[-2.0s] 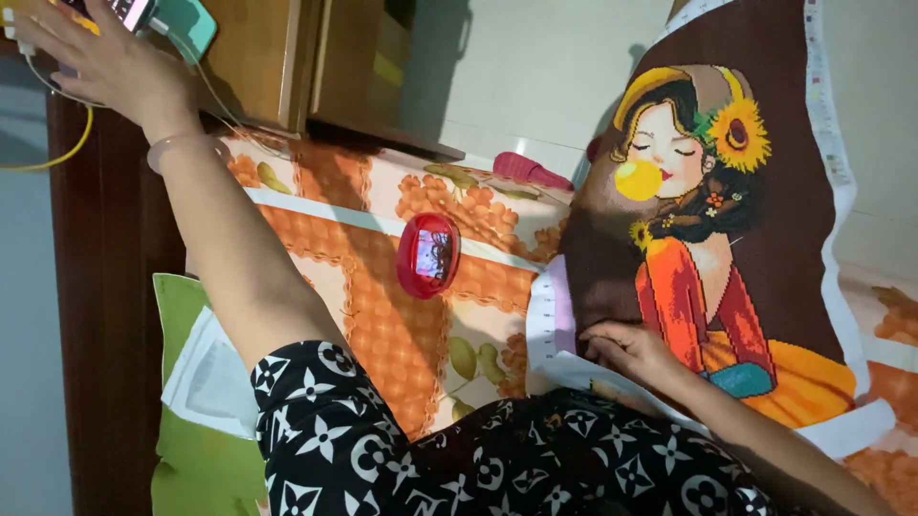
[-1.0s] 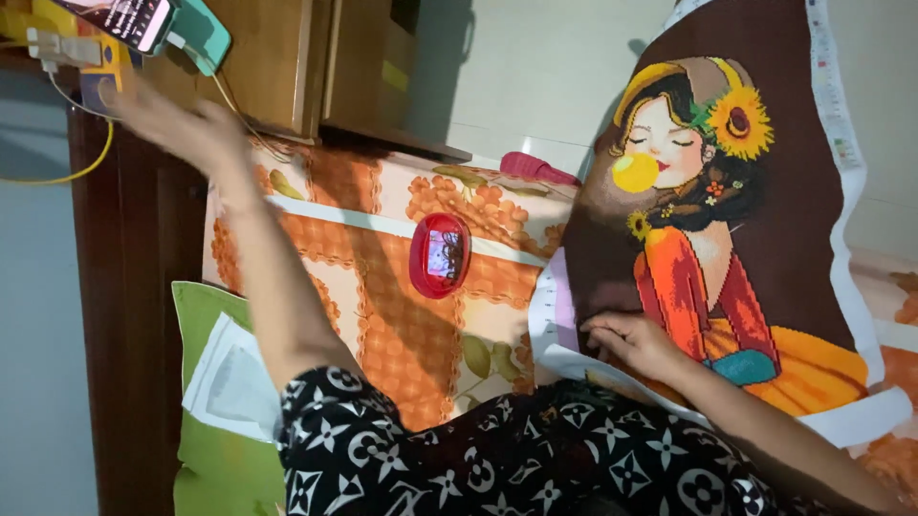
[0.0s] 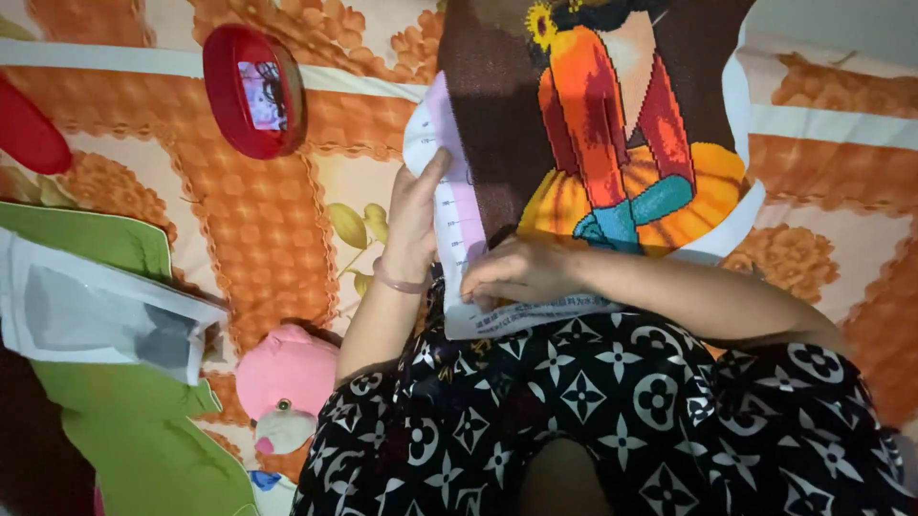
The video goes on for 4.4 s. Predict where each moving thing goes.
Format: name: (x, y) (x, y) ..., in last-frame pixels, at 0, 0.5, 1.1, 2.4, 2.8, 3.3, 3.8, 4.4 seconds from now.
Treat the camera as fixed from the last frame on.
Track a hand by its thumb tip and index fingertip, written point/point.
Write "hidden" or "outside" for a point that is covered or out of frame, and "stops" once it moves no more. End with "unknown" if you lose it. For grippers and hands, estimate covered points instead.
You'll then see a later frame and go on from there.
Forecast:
cross-stitch canvas of a girl with a sunflower: (602, 100) (601, 96) (602, 96) (593, 117) (596, 120) stops
sewing needle with brown thread: hidden hidden hidden (495, 203) (483, 183) (488, 181) stops
left hand: (448, 146)/(445, 140) (424, 135)/(429, 142) (448, 142)/(447, 150) (465, 188)/(447, 159) (466, 187)/(449, 158) (472, 187)/(454, 158) (474, 187)/(456, 158) (478, 184)/(463, 164)
right hand: (473, 291)/(465, 303) (471, 266)/(461, 282) (509, 277)/(489, 290) (510, 195)/(504, 190) (500, 184)/(488, 176) (509, 187)/(495, 175) (513, 186)/(498, 175) (506, 179)/(501, 179)

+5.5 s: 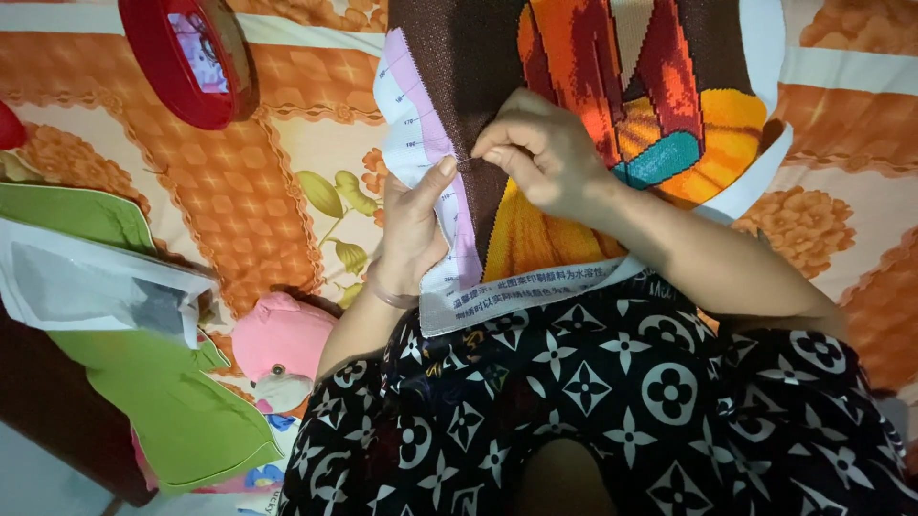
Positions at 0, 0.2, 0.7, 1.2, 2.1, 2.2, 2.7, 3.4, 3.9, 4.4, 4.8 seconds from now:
sewing needle with brown thread: (465, 161) (468, 162) hidden hidden (449, 155) (449, 155) (451, 153) (456, 154) (446, 157) (452, 151) (456, 147)
left hand: (454, 160)/(446, 129) (458, 163)/(448, 126) (462, 153)/(442, 134) (440, 153)/(414, 114) (435, 163)/(414, 129) (434, 164)/(414, 131) (437, 157)/(419, 121) (446, 155)/(436, 126) (445, 156)/(435, 137) (443, 154)/(424, 122) (436, 151)/(422, 119)
right hand: (487, 147)/(479, 153) (484, 152)/(481, 155) (465, 161)/(462, 168) (714, 389)/(658, 433) (480, 158)/(454, 150) (480, 163)/(456, 149) (471, 140)/(467, 144) (473, 140)/(468, 145) (465, 125)/(454, 127) (660, 43)/(652, 46) (479, 139)/(467, 136)

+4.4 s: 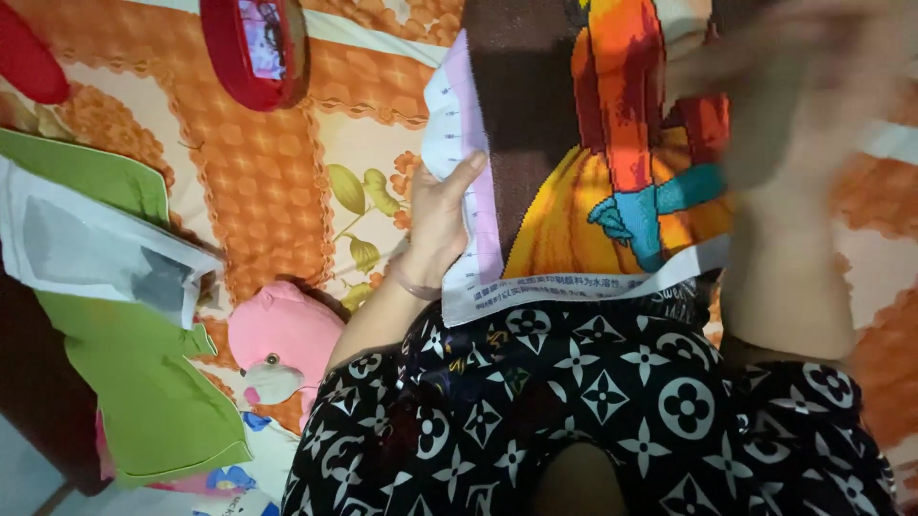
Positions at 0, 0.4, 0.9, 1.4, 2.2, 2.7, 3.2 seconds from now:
left hand: (484, 155)/(469, 125) (479, 151)/(468, 121) (478, 153)/(469, 129) (487, 141)/(468, 137) (501, 135)/(476, 128) (492, 146)/(477, 134) (478, 149)/(463, 126)
right hand: (712, 69)/(700, 74) (522, 145)/(510, 140) (522, 157)/(502, 150) (510, 145)/(507, 149) (518, 140)/(507, 150) (489, 157)/(485, 156) unknown

